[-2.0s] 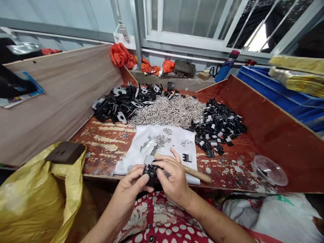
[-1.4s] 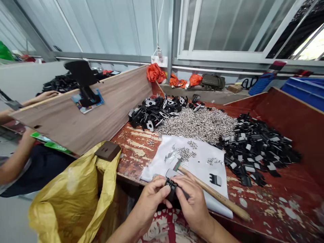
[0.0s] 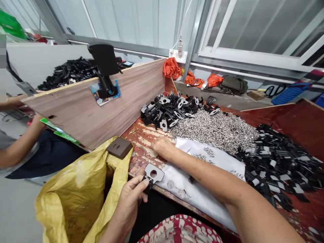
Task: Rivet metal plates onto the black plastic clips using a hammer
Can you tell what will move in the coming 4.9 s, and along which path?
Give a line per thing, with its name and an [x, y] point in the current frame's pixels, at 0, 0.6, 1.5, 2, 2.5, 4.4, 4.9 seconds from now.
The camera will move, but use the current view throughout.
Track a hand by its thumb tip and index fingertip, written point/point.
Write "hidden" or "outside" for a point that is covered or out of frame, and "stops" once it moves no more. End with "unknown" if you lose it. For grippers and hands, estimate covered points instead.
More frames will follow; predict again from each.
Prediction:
wooden-handled hammer with green head: hidden hidden hidden [216, 195] [219, 198] [208, 195] [208, 197]
grey and black plate with round hole: [153, 174] [160, 175] [180, 185] [172, 230] [182, 221] hidden hidden
small black plastic clip: [148, 184] [152, 187] [177, 197] [168, 208] [176, 203] hidden hidden
left hand: [151, 178]/[150, 182] [150, 173]/[153, 177] [169, 191]/[171, 188] [169, 205]/[169, 191] [178, 202]/[178, 191] [163, 132]/[160, 126] unknown
right hand: [156, 147]/[156, 150] [169, 178]/[164, 181] [188, 193]/[186, 197] [220, 206]/[225, 205] [229, 209]/[218, 192] [216, 204]/[207, 187] [241, 204]/[234, 193]

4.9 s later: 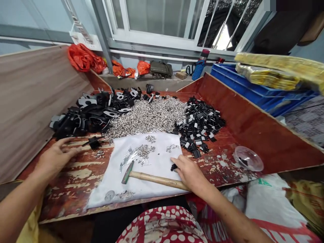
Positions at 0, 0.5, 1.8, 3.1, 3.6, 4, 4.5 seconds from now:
grey and black plate with round hole: hidden hidden [131, 186] [121, 180] [128, 186] [124, 189] [123, 184]
small black plastic clip: [175, 166] [174, 169] [132, 203] [126, 194] [124, 201] [114, 207] [117, 205]
right hand: [178, 168]/[172, 163] [180, 170]/[174, 170] [136, 189]/[123, 190] [136, 188]/[129, 187] [140, 182]/[136, 185] [136, 170]/[141, 170] [125, 197]/[121, 204]

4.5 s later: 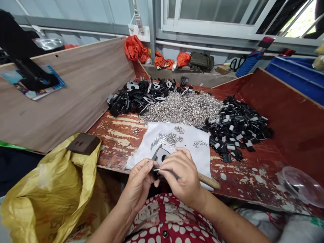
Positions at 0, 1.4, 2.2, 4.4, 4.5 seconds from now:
wooden-handled hammer with green head: [198, 176] [180, 179] [187, 167] [194, 170] [194, 170]
grey and black plate with round hole: [161, 158] [157, 185] [52, 215] hidden hidden
left hand: [156, 162]/[157, 166] [147, 170]/[155, 170] [63, 173]/[72, 172] unknown
right hand: [162, 169]/[159, 174] [196, 185]/[185, 171] [184, 169]/[178, 160] [238, 159]/[230, 152] [234, 157]/[225, 149]

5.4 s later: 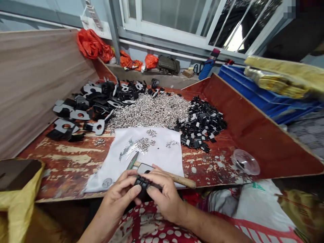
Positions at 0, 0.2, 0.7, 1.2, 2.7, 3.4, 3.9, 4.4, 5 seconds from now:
wooden-handled hammer with green head: [165, 175] [165, 175] [165, 175] [165, 175] [165, 175] [165, 175] [165, 175] [156, 171] [152, 178]
grey and black plate with round hole: [145, 172] [140, 167] [131, 167] [134, 177] [115, 172] [117, 174] [119, 177] [102, 222] [125, 199]
small black plastic clip: [142, 188] [137, 180] [133, 180] [129, 195] [107, 191] [110, 193] [100, 202] [91, 210] [118, 187]
left hand: [142, 184]/[143, 189] [138, 181]/[139, 185] [132, 184]/[134, 181] [137, 189]/[127, 203] [106, 176]/[114, 181] [107, 178]/[115, 182] [110, 181]/[109, 192] [87, 206]/[98, 197] [112, 185]/[123, 184]
right hand: [146, 185]/[135, 180] [160, 156]/[156, 160] [161, 145]/[161, 146] [141, 178]/[142, 181] [118, 185]/[115, 194] [121, 183]/[115, 190] [102, 209]/[102, 205] [160, 178]/[162, 173] [162, 184]/[150, 172]

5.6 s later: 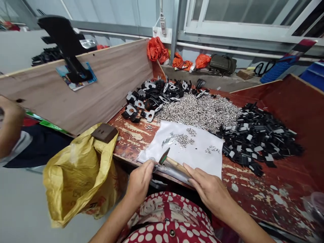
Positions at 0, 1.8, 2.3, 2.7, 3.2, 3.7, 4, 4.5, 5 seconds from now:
wooden-handled hammer with green head: [187, 173] [199, 170] stops
grey and black plate with round hole: hidden [170, 164] [186, 161] [181, 165] [174, 165] [173, 167] [173, 169] [172, 166] [168, 163]
small black plastic clip: hidden [214, 157] [183, 173] [176, 176] [169, 176] [169, 178] [169, 179] [166, 174] [161, 172]
left hand: [149, 163]/[153, 168] [163, 166]/[159, 163] [186, 171]/[186, 172] [176, 171]/[175, 178] [171, 172]/[167, 178] [171, 174]/[168, 173] [171, 175]/[168, 176] [171, 173]/[165, 181] [164, 169]/[159, 176]
right hand: [192, 177]/[183, 164] [220, 159]/[212, 154] [190, 169]/[182, 163] [188, 177]/[176, 173] [212, 148]/[210, 149] [214, 141]/[212, 142] [211, 147]/[209, 145] [188, 159]/[182, 158] [196, 151]/[188, 148]

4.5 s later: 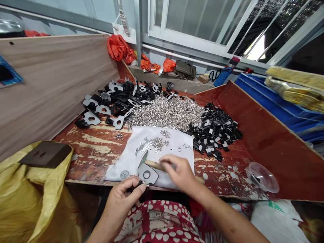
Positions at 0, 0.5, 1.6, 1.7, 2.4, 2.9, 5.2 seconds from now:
grey and black plate with round hole: [147, 175] [142, 174] [145, 169] [145, 170] [144, 176] [124, 213] hidden
small black plastic clip: [141, 186] [135, 186] [139, 187] [139, 187] [126, 193] [118, 197] hidden
left hand: [146, 183]/[140, 194] [137, 182]/[133, 191] [136, 175]/[140, 179] [138, 175]/[141, 179] [138, 180]/[138, 188] [115, 193]/[123, 189] unknown
right hand: [163, 163]/[157, 163] [171, 152]/[163, 150] [147, 176]/[141, 181] [147, 177]/[141, 181] [142, 190]/[138, 192] [171, 170]/[173, 169] [201, 151]/[198, 143]

